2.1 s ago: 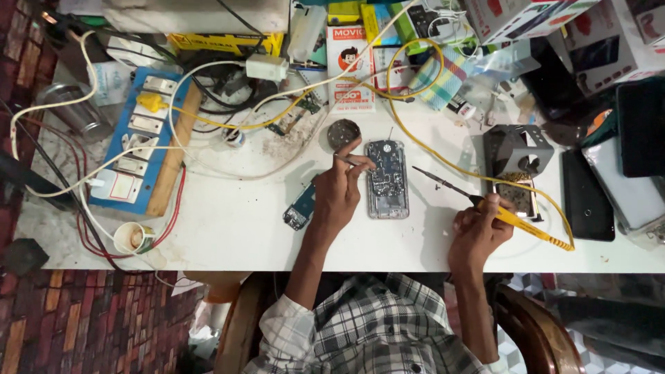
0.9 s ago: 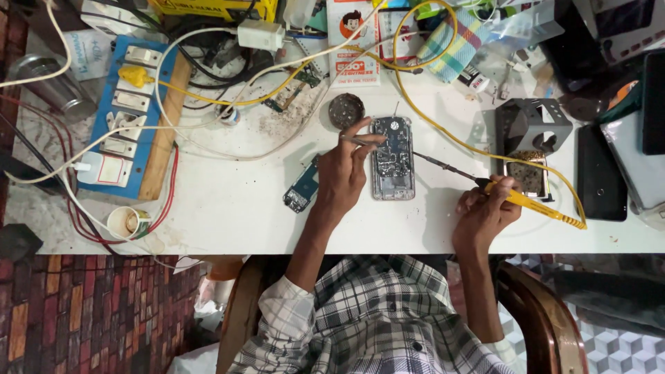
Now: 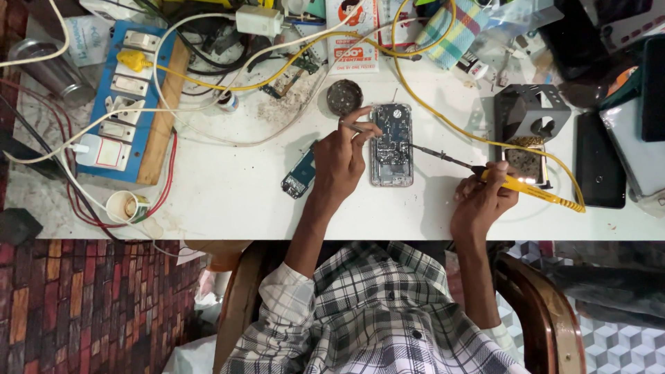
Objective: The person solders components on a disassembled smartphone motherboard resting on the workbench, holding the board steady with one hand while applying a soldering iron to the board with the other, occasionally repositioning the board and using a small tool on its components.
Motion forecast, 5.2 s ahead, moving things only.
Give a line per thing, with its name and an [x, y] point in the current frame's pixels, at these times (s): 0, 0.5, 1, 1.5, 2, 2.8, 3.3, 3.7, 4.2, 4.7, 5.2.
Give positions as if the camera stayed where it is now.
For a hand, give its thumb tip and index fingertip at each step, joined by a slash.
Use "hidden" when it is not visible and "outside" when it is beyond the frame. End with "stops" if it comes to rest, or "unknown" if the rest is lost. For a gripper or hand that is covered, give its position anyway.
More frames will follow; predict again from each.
right hand: [505, 167]/[488, 173] [508, 171]/[491, 177] [501, 166]/[493, 182] [498, 166]/[494, 185] [497, 165]/[490, 181] [499, 166]/[493, 181] [500, 165]/[495, 182] [501, 163]/[495, 180] [500, 166]/[501, 176] [503, 169]/[511, 177] [498, 168]/[508, 173]

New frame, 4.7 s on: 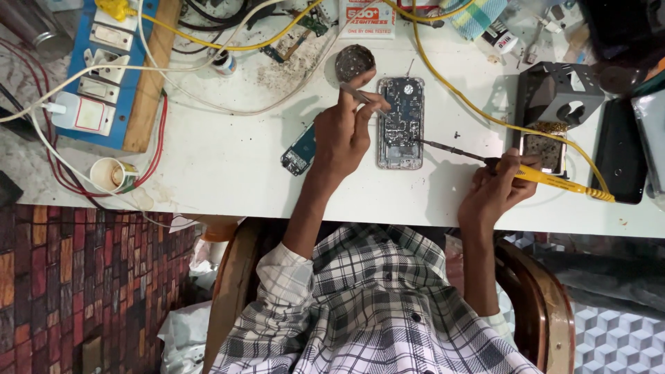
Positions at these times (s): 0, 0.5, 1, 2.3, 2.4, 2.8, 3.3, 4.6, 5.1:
left hand: [372, 98]/[372, 70] [367, 100]/[368, 71] [361, 107]/[368, 76] [365, 114]/[366, 72] [365, 117]/[365, 74] [363, 115]/[364, 72] [369, 106]/[369, 82] [365, 105]/[370, 74] [364, 108]/[371, 73]
right hand: [514, 153]/[521, 162] [509, 152]/[518, 158] [507, 148]/[503, 159] [522, 171]/[511, 165] [521, 176]/[507, 168] [524, 166]/[515, 176] [518, 173]/[514, 171] [511, 162]/[504, 165] [530, 161]/[509, 164]

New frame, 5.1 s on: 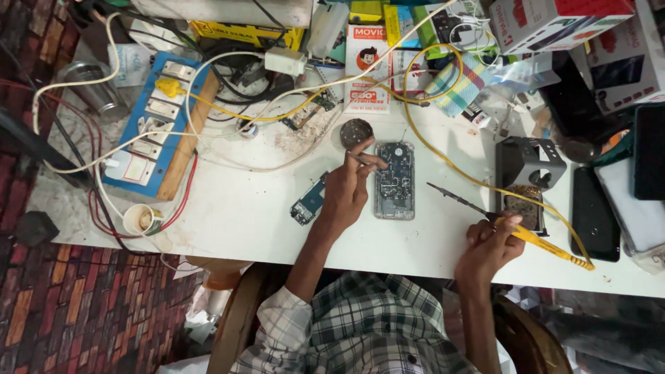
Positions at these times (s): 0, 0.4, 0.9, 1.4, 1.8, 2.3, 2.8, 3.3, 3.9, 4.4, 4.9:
metal tweezers: [362, 161] [365, 163] [368, 162] [369, 161] [371, 161] [372, 164] [362, 156] [353, 139] [365, 146] [376, 157] [377, 164]
left hand: [365, 167]/[370, 139] [365, 170]/[373, 139] [366, 170]/[379, 142] [366, 162]/[381, 140] [371, 162]/[381, 140] [370, 165]/[384, 143] [367, 160]/[371, 144] [357, 139]/[362, 132] [368, 145]/[374, 138] [375, 161]/[384, 153] [376, 167]/[383, 163]
right hand: [517, 219]/[500, 222] [504, 220]/[493, 232] [504, 215]/[495, 226] [504, 217]/[492, 227] [504, 214]/[490, 231] [502, 215]/[490, 224] [512, 220]/[493, 223] [502, 222]/[496, 227] [518, 224]/[500, 230] [515, 218]/[495, 227] [511, 221]/[493, 233]

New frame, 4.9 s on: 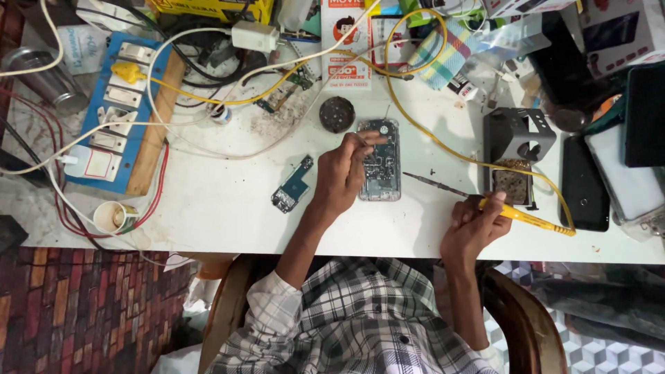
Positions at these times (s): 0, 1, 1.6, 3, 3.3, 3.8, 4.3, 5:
yellow soldering iron: [497, 207] [495, 202] [493, 199] [492, 204] [491, 204] [487, 202] stops
metal tweezers: [363, 143] [350, 134] [358, 146] [364, 147] stops
left hand: [362, 147]/[369, 142] [356, 138]/[362, 127] [366, 146]/[373, 137] [363, 146]/[366, 140] [360, 147]/[365, 144] [360, 152]/[369, 144] stops
right hand: [501, 195]/[483, 208] [498, 188]/[483, 196] [495, 189]/[484, 195] [490, 190]/[478, 206] [492, 191]/[481, 196] [480, 188]/[475, 192] [476, 185]/[471, 193] [476, 183]/[472, 189]

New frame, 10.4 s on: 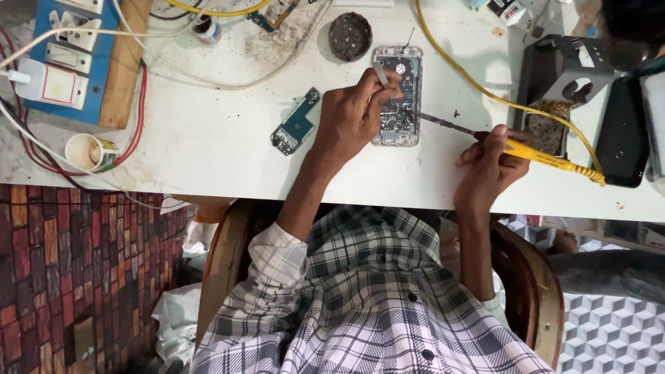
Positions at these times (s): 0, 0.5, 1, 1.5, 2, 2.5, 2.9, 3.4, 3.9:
left hand: [388, 89]/[393, 75] [394, 90]/[397, 79] [392, 91]/[394, 80] [390, 90]/[392, 80] [388, 89]/[392, 75] [386, 83]/[391, 60] [378, 83]/[389, 60] [385, 84]/[395, 62] [390, 87]/[397, 65]

